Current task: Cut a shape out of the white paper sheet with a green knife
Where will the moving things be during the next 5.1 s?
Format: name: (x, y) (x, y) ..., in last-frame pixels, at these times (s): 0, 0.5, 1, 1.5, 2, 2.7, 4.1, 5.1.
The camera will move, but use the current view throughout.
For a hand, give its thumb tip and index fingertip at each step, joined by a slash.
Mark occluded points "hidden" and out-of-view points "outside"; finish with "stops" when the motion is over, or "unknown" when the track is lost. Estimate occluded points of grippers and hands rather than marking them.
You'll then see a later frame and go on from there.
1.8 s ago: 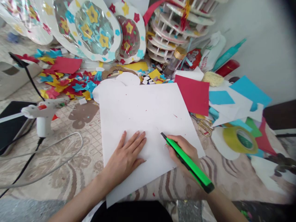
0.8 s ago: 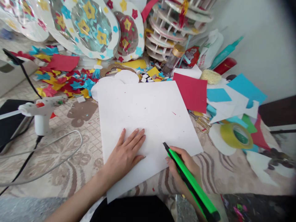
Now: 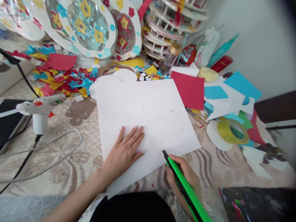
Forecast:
green utility knife: (188, 191) (187, 195) (206, 195) (207, 185) (209, 190) (204, 156) (211, 150) (209, 164)
large white paper sheet: (142, 125) (142, 125) (142, 125) (143, 125) (149, 127) (136, 135) (135, 127) (135, 127)
left hand: (142, 151)/(145, 135) (142, 152)/(145, 135) (141, 150)/(145, 133) (110, 146)/(101, 129) (125, 149)/(127, 145) outside (165, 158)/(169, 144) (167, 158)/(170, 144)
right hand: (171, 167)/(170, 157) (170, 171)/(171, 161) (188, 171)/(190, 163) (190, 162)/(191, 153) (192, 165)/(192, 158) (186, 150)/(181, 143) (192, 139)/(187, 133) (190, 147)/(188, 139)

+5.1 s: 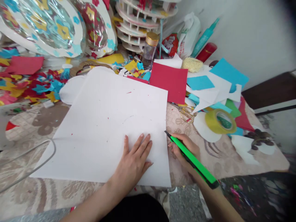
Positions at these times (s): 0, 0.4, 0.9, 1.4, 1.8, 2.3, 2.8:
green utility knife: (192, 160) (192, 163) (191, 171) (193, 177) (199, 190) (197, 199) (199, 214)
right hand: (174, 144)/(172, 136) (174, 146)/(173, 138) (174, 150)/(173, 142) (175, 154)/(175, 146) (178, 162)/(179, 153) (176, 167)/(177, 159) (172, 176)/(170, 167)

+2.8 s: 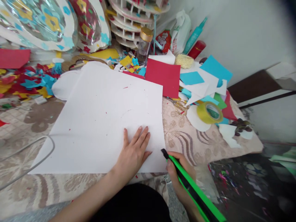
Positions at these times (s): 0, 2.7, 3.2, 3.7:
left hand: (150, 149)/(151, 135) (144, 151)/(144, 129) unknown

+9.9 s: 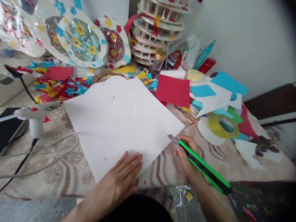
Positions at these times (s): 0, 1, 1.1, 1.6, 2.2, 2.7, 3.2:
green utility knife: (201, 164) (183, 144) (181, 143) (183, 140) (185, 143) (187, 147) (186, 143)
left hand: (137, 185)/(144, 166) (145, 175)/(152, 162) (145, 174)/(152, 162) (148, 172)/(153, 157) (148, 171)/(154, 158) stops
right hand: (177, 145)/(177, 139) (162, 145)/(157, 143) (161, 145)/(155, 143) (163, 144)/(157, 143) (165, 144)/(159, 144) (164, 145)/(159, 146) (167, 143)/(162, 145)

